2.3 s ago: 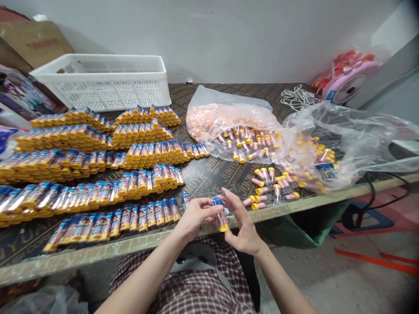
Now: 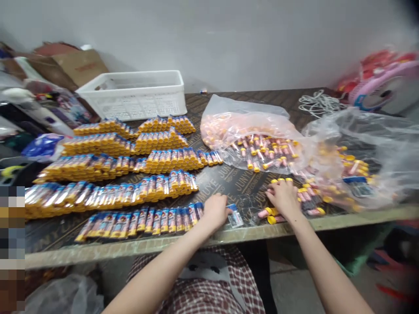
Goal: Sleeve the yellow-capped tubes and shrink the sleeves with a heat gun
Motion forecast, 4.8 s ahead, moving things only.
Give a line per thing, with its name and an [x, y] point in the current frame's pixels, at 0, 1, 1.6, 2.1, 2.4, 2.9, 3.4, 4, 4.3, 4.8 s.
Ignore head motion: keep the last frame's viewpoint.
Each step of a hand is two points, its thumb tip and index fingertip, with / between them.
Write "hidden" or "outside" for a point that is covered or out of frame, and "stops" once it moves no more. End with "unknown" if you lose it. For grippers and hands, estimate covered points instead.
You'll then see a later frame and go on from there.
yellow-capped pink tube: hidden [263, 206] [241, 210] [224, 214] [228, 220] [233, 225] [233, 225] [209, 206] hidden hidden
yellow-capped pink tube: hidden hidden hidden hidden hidden [281, 202] [281, 202] [281, 202] [281, 202] [275, 193]
blue printed shrink sleeve: hidden [233, 204] [219, 199] [219, 204] [227, 215] [231, 220] [232, 221] [209, 204] hidden hidden
left hand: [229, 210]/[227, 207] [234, 210]/[233, 200] [214, 193]/[213, 199] [223, 200]/[220, 198] [230, 211]/[228, 213] [238, 220]/[235, 220] [238, 220]/[234, 222] [212, 205]/[206, 196] [224, 206]/[224, 201] [234, 209]/[232, 209]
right hand: [269, 190]/[269, 189] [265, 214]/[268, 203] [249, 223]/[246, 210] [235, 231]/[230, 217] [236, 233]/[234, 208] [237, 240]/[237, 204] [237, 240]/[238, 203] [247, 217]/[250, 196] [281, 203]/[271, 196] [272, 197]/[271, 191]

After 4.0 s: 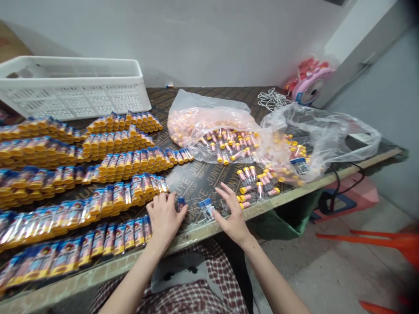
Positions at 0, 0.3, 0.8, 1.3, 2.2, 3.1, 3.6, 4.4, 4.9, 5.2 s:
yellow-capped pink tube: [247, 189] [247, 189] [241, 182] [228, 195] [203, 209] [207, 221] [208, 219] hidden hidden hidden
yellow-capped pink tube: hidden hidden hidden [241, 177] [241, 177] [241, 177] [241, 177] [241, 174] [242, 190] [234, 195]
blue printed shrink sleeve: hidden hidden [206, 202] [211, 203] [195, 200] [206, 216] [207, 215] hidden hidden hidden
left hand: [184, 204]/[177, 196] [197, 203]/[197, 198] [207, 204]/[206, 204] [205, 201]/[204, 201] [189, 193]/[191, 198] [212, 213]/[208, 214] [211, 210]/[205, 212] [209, 201]/[203, 199] [209, 200]/[209, 201] [209, 198]/[207, 197]
right hand: [218, 209]/[218, 189] [248, 190]/[239, 185] [239, 186]/[238, 181] [235, 202]/[233, 195] [217, 220]/[210, 211] [215, 234]/[212, 200] [214, 233]/[214, 196] [239, 175]/[240, 168] [241, 190]/[240, 186] [241, 203]/[238, 195]

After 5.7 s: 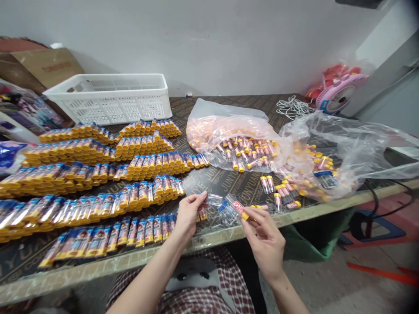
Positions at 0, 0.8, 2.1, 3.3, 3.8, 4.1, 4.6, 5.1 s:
yellow-capped pink tube: [238, 208] [219, 220] [198, 210] stops
yellow-capped pink tube: hidden hidden hidden [253, 200] [259, 199] [250, 204] [216, 215] [208, 225]
blue printed shrink sleeve: [213, 200] [218, 214] [197, 207] stops
blue printed shrink sleeve: hidden hidden hidden hidden [231, 206] [220, 197] [202, 202] [206, 219]
left hand: [208, 193]/[206, 200] [221, 210]/[219, 211] [204, 205]/[195, 198] [225, 203]/[224, 205] [226, 203]/[227, 203] [219, 194]/[215, 195] [196, 195]/[196, 202] [208, 214]/[208, 215]
right hand: [245, 222]/[244, 211] [228, 230]/[228, 202] [207, 212]/[203, 195] [255, 204]/[255, 197] [264, 206]/[264, 197] [257, 218]/[257, 206] [227, 227]/[222, 215] [218, 236]/[216, 205]

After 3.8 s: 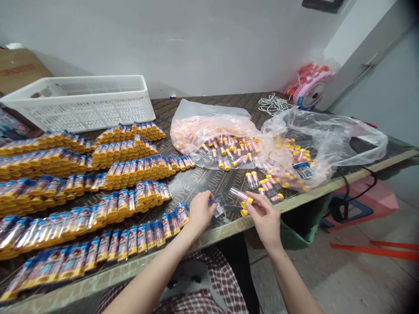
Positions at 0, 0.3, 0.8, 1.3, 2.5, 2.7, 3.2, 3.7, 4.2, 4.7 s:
yellow-capped pink tube: [242, 196] [232, 202] [199, 217] [191, 229] [179, 221] [171, 217] hidden hidden hidden hidden
yellow-capped pink tube: [249, 180] [249, 180] [249, 180] [249, 180] [249, 180] [249, 180] [249, 180] [244, 178] [241, 194] [226, 209]
blue printed shrink sleeve: [217, 206] [204, 198] [184, 205] [188, 223] [178, 217] [170, 214] hidden hidden hidden hidden
blue printed shrink sleeve: hidden hidden hidden hidden hidden hidden hidden [215, 202] [216, 204] [196, 202]
left hand: [212, 204]/[213, 203] [201, 195]/[199, 196] [178, 199]/[179, 205] [190, 218]/[192, 217] [183, 215]/[177, 213] [178, 209]/[168, 204] [184, 200]/[184, 202] [211, 201]/[210, 201] [211, 204]/[211, 203] [192, 204]/[190, 203]
right hand: [247, 203]/[246, 194] [239, 215]/[239, 203] [210, 228]/[204, 217] [203, 239]/[197, 207] [192, 238]/[197, 198] [192, 212]/[192, 194] [203, 205]/[202, 188] [243, 180]/[244, 172] [240, 195]/[239, 191] [233, 220]/[232, 209]

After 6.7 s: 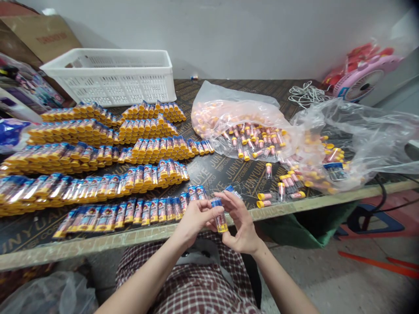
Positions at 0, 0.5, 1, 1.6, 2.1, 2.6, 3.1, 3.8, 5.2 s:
yellow-capped pink tube: [219, 216] [215, 214] [186, 200] stops
yellow-capped pink tube: [269, 171] [269, 171] [269, 171] [271, 170] [267, 175] [272, 191] [272, 198] [274, 199] [217, 203]
blue printed shrink sleeve: [218, 212] [214, 210] [185, 197] stops
blue printed shrink sleeve: hidden hidden hidden hidden [232, 193] [230, 192] [233, 191] [232, 190] [200, 190]
left hand: [226, 209]/[220, 214] [218, 204]/[212, 208] [192, 192]/[184, 186] [232, 192]/[228, 186] [232, 193]/[227, 191] [231, 190]/[225, 186] [234, 191]/[232, 185] [232, 184]/[233, 183] [192, 184]/[192, 189]
right hand: [225, 231]/[226, 194] [222, 228]/[228, 189] [234, 207]/[241, 181] [266, 172]/[269, 166] [261, 177]/[271, 157] [264, 191]/[268, 180] [266, 197]/[269, 188] [270, 198]/[272, 192] [225, 218]/[222, 208]

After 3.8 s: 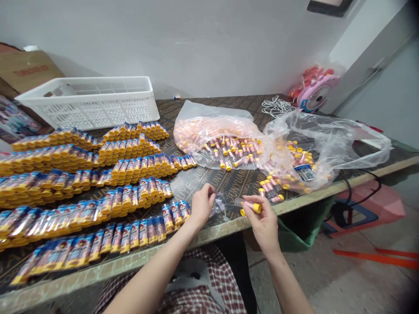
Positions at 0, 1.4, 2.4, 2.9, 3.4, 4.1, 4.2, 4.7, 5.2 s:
yellow-capped pink tube: [250, 206] [195, 217] [198, 234] [197, 233] [160, 223] [168, 219] [168, 219] [168, 219] hidden
yellow-capped pink tube: hidden hidden hidden hidden [225, 162] [225, 162] [227, 165] [231, 174] [215, 191]
blue printed shrink sleeve: [215, 201] [181, 205] [198, 230] [197, 228] [160, 219] [168, 216] [168, 216] [168, 216] hidden
blue printed shrink sleeve: hidden hidden hidden hidden hidden [218, 200] [219, 201] [218, 198] [187, 182]
left hand: [213, 195]/[215, 194] [170, 201]/[172, 206] [201, 233]/[202, 227] [198, 232]/[198, 227] [164, 216]/[154, 209] [212, 200]/[211, 200] [213, 201]/[213, 200] [213, 195]/[211, 194] [184, 179]/[183, 185]
right hand: [246, 205]/[247, 199] [204, 231]/[198, 221] [205, 248]/[199, 212] [201, 248]/[200, 210] [216, 225]/[217, 201] [240, 179]/[237, 174] [233, 173]/[231, 167] [239, 173]/[236, 168] [221, 196]/[218, 185]

